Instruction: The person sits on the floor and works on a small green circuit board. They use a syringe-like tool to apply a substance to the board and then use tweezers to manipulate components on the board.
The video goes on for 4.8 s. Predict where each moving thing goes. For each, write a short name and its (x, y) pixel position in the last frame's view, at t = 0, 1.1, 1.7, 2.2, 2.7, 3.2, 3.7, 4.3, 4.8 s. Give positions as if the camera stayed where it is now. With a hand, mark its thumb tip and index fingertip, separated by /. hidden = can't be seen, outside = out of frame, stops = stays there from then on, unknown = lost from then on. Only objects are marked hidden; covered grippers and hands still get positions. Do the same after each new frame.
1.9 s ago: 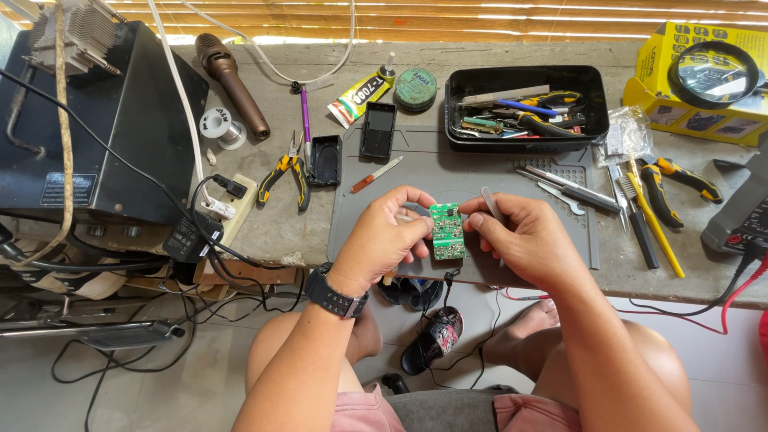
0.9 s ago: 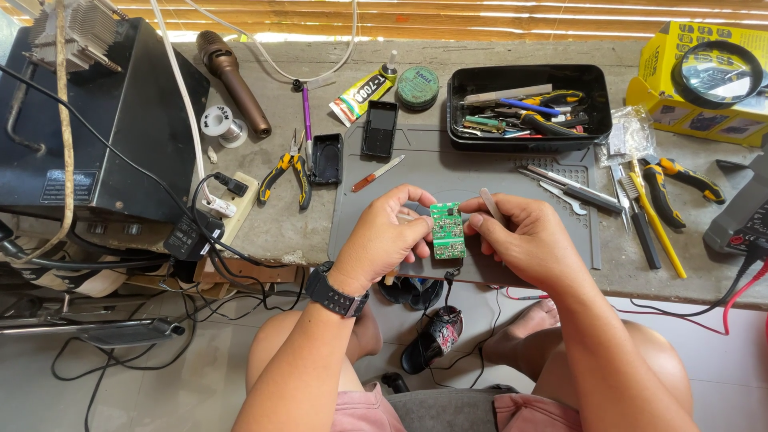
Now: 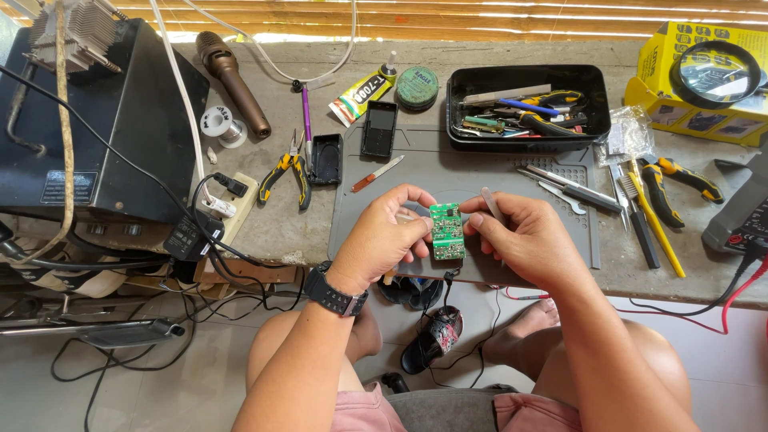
amber flux syringe: (389, 275) (389, 275) (388, 276) (388, 276) (389, 276) (379, 274) (400, 192) (420, 187) (426, 182)
metal tweezers: (493, 206) (490, 206) (492, 204) (494, 204) (492, 204) (493, 202) (542, 188) (509, 195) (491, 177)
left hand: (428, 226)/(435, 205) (430, 224)/(433, 205) (430, 225)/(435, 205) (430, 227)/(435, 206) (430, 225)/(435, 205) (415, 220)/(418, 199) (360, 157)/(391, 183) (400, 165)/(407, 186) (408, 173)/(415, 179)
right hand: (474, 219)/(462, 211) (474, 219)/(462, 212) (475, 215)/(461, 212) (473, 215)/(462, 211) (474, 215)/(461, 211) (480, 214)/(468, 206) (562, 175)/(527, 166) (520, 198)/(514, 187) (503, 193)/(503, 179)

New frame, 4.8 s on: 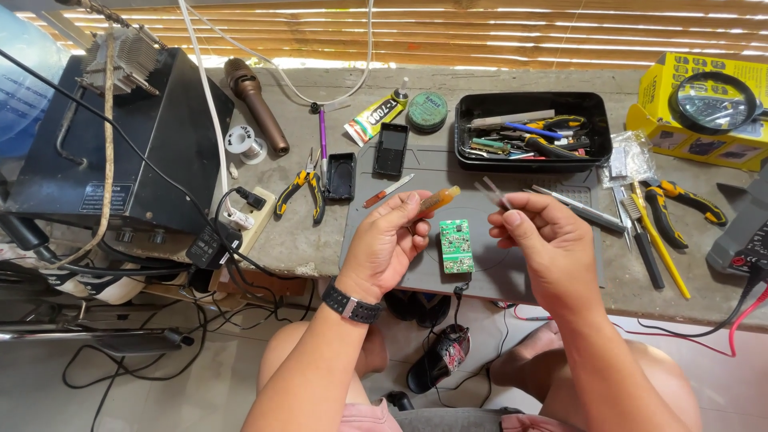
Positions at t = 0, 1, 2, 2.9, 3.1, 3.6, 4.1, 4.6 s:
amber flux syringe: (434, 202) (435, 201) (502, 184) (466, 175) (465, 175) (456, 177) (463, 181) (457, 177)
metal tweezers: (498, 198) (496, 202) (665, 217) (537, 222) (529, 222) (560, 233) stops
left hand: (417, 193)/(424, 198) (415, 195)/(425, 197) (495, 189)/(507, 179) (458, 182)/(468, 171) (454, 183)/(466, 173) (449, 187)/(457, 176) stops
right hand: (509, 214)/(509, 201) (506, 208)/(499, 199) (647, 207)/(646, 201) (541, 228)/(536, 219) (535, 218)/(531, 213) (589, 199)/(572, 195) (596, 211)/(586, 200) (596, 199)/(590, 193)

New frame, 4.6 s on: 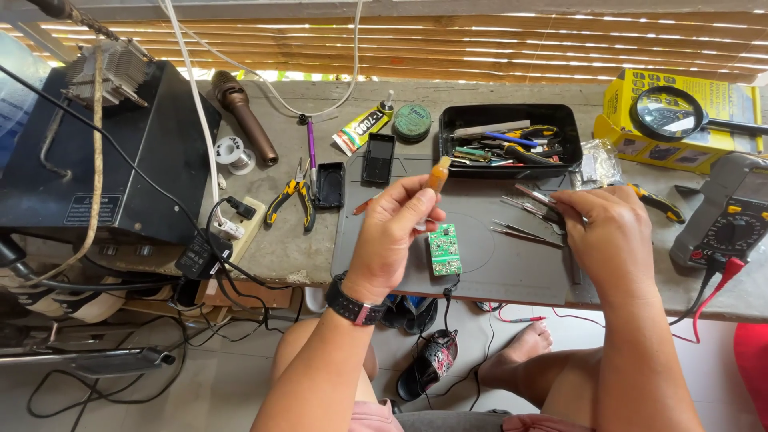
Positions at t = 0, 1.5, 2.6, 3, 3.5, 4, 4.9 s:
amber flux syringe: (434, 184) (392, 169) (436, 181) (466, 191) (467, 197) (465, 195) (466, 203)
purple-handled craft knife: (312, 150) (446, 168) (479, 226) (503, 238) (500, 239) (498, 244) hidden
left hand: (430, 196)/(438, 185) (458, 177)/(419, 185) (441, 185)/(457, 173) (482, 206)/(495, 190) (486, 212)/(501, 193) (481, 213)/(495, 191) (491, 225)/(498, 218)
right hand: (563, 203)/(557, 198) (485, 215)/(470, 193) (483, 236)/(477, 214) (501, 241)/(499, 234) (507, 244)/(505, 225) (501, 248)/(494, 232) (500, 255)/(492, 234)

